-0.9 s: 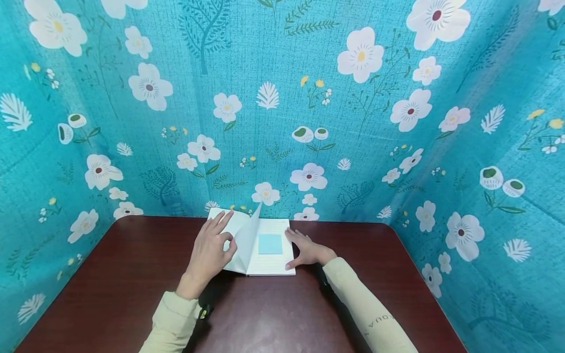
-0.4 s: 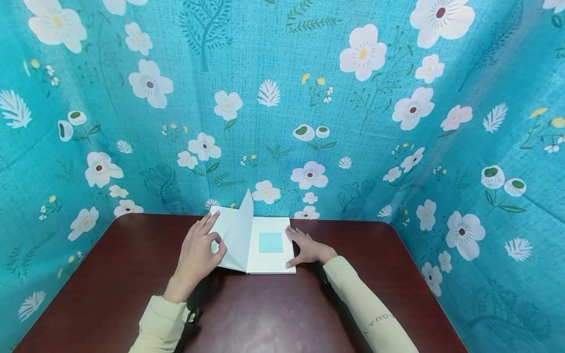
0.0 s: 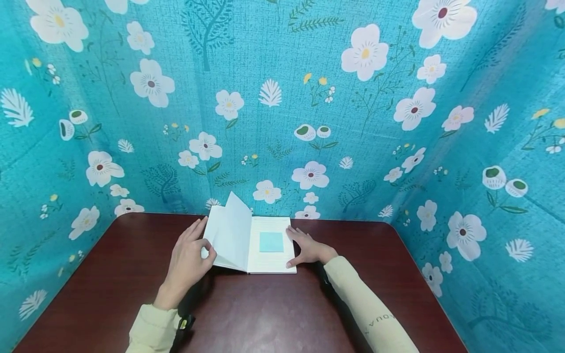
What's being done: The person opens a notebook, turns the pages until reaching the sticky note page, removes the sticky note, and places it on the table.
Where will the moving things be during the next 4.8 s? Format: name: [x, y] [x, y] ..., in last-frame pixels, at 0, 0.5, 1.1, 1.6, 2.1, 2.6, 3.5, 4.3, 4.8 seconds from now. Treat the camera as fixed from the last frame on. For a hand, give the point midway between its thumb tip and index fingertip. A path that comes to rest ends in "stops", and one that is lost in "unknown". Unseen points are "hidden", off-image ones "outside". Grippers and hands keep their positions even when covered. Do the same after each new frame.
left hand: [214, 250] [204, 260] [200, 271] [201, 263] [236, 243] [250, 241] stops

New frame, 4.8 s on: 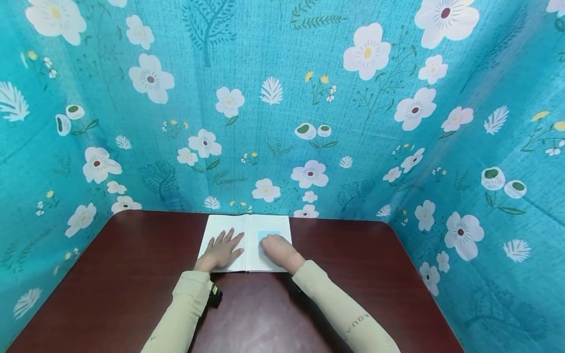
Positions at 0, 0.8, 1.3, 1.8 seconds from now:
light blue sticky note: [269, 238] [268, 232] [291, 215] [301, 232]
right hand: [270, 248] [272, 230] [297, 213] [307, 235]

